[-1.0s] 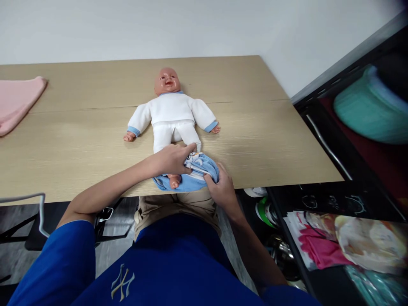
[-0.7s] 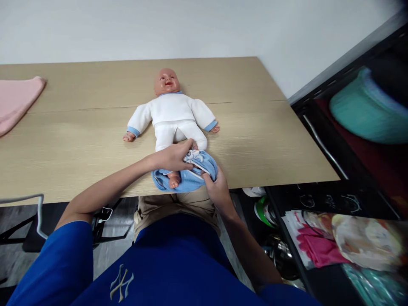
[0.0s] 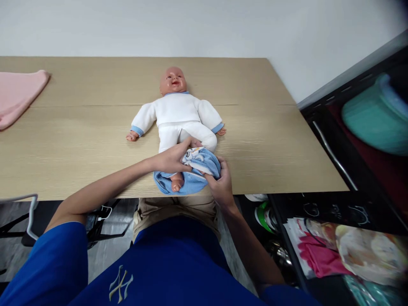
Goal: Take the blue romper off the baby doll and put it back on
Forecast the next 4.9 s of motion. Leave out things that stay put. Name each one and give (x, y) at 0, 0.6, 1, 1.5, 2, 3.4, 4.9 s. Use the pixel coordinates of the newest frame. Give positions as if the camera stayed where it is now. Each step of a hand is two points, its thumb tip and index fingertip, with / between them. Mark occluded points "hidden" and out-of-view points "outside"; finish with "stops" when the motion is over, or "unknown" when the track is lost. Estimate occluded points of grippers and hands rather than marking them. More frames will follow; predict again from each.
blue romper with elephant bib: (191, 171) (192, 161) (191, 161) (189, 159) (180, 149) (181, 138) (176, 129)
left hand: (191, 169)/(199, 148) (195, 161)/(195, 150) (196, 167)/(195, 147) (167, 160)/(164, 154) (163, 134)/(156, 133) (157, 119)/(155, 124) (154, 140)/(146, 134)
right hand: (201, 170)/(209, 159) (206, 162)/(205, 154) (205, 157)/(205, 155) (205, 141)/(208, 141) (192, 131)/(193, 132) (194, 123)/(199, 125) (168, 178)/(164, 149)

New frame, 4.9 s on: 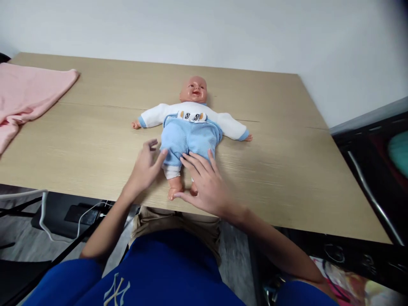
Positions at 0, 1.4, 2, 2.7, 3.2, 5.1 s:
baby doll in white outfit: (190, 129) (190, 129) (188, 133) (182, 123) (186, 126) (189, 127)
left hand: (165, 148)/(158, 139) (168, 115)/(165, 120) (165, 117)/(166, 121) (155, 120)/(156, 120) (160, 107)/(157, 113) (155, 124)/(154, 112)
right hand: (174, 190)/(175, 159) (174, 110)/(171, 108) (158, 118)/(153, 115) (173, 110)/(166, 108) (171, 114)/(181, 110) (194, 113)/(201, 104)

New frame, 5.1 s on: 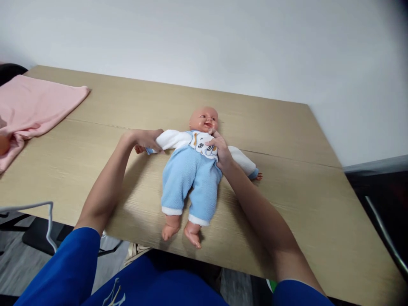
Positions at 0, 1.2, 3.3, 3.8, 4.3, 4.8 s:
left hand: (162, 149)/(161, 136) (207, 144)/(209, 132) (210, 139)/(214, 137) (207, 139)/(214, 134) (203, 136)/(203, 134) (178, 150)/(171, 153)
right hand: (203, 145)/(210, 135) (247, 169)/(258, 157) unknown

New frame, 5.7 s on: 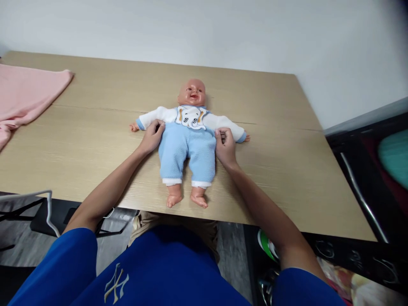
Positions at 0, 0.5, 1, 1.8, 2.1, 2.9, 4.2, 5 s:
blue romper with elephant bib: (189, 145) (189, 144) (189, 144) (189, 144) (189, 144) (185, 150) (150, 138) (149, 141)
left hand: (165, 123)/(163, 128) (170, 188)/(160, 168) (168, 200)/(160, 182) (194, 198)/(195, 183) (199, 173)/(196, 158) (216, 124)/(219, 111) unknown
right hand: (217, 128)/(217, 132) (174, 204)/(174, 173) (179, 202)/(182, 186) (194, 197)/(201, 191) (222, 183)/(228, 170) (229, 128)/(246, 103) (165, 121)/(172, 131) (169, 121)/(174, 128)

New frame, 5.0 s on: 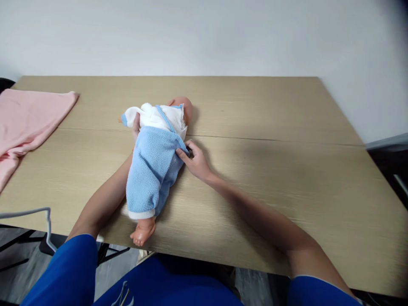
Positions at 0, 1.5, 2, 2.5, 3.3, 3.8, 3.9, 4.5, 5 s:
baby doll in white outfit: hidden hidden hidden (185, 147) (197, 161) (201, 163) (203, 164) (240, 250) outside
blue romper with elephant bib: (154, 165) hidden hidden (179, 171) (194, 178) (195, 180) (197, 180) (236, 272) outside

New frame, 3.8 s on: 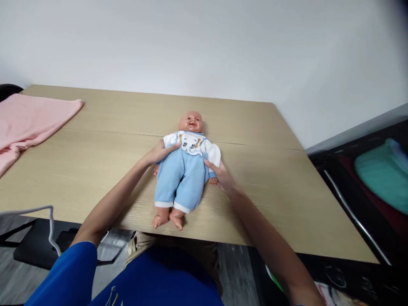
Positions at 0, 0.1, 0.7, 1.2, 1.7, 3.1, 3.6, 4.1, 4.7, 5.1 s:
baby doll in white outfit: (187, 158) (188, 158) (206, 197) outside (160, 297) (163, 274) (163, 290) (160, 286) stops
blue romper with elephant bib: (182, 173) (184, 173) (208, 226) (196, 282) (191, 266) (195, 272) (196, 268) (196, 264) (194, 263) (217, 259)
left hand: (183, 143)/(180, 138) (184, 143)/(180, 137) (182, 206)/(167, 168) unknown

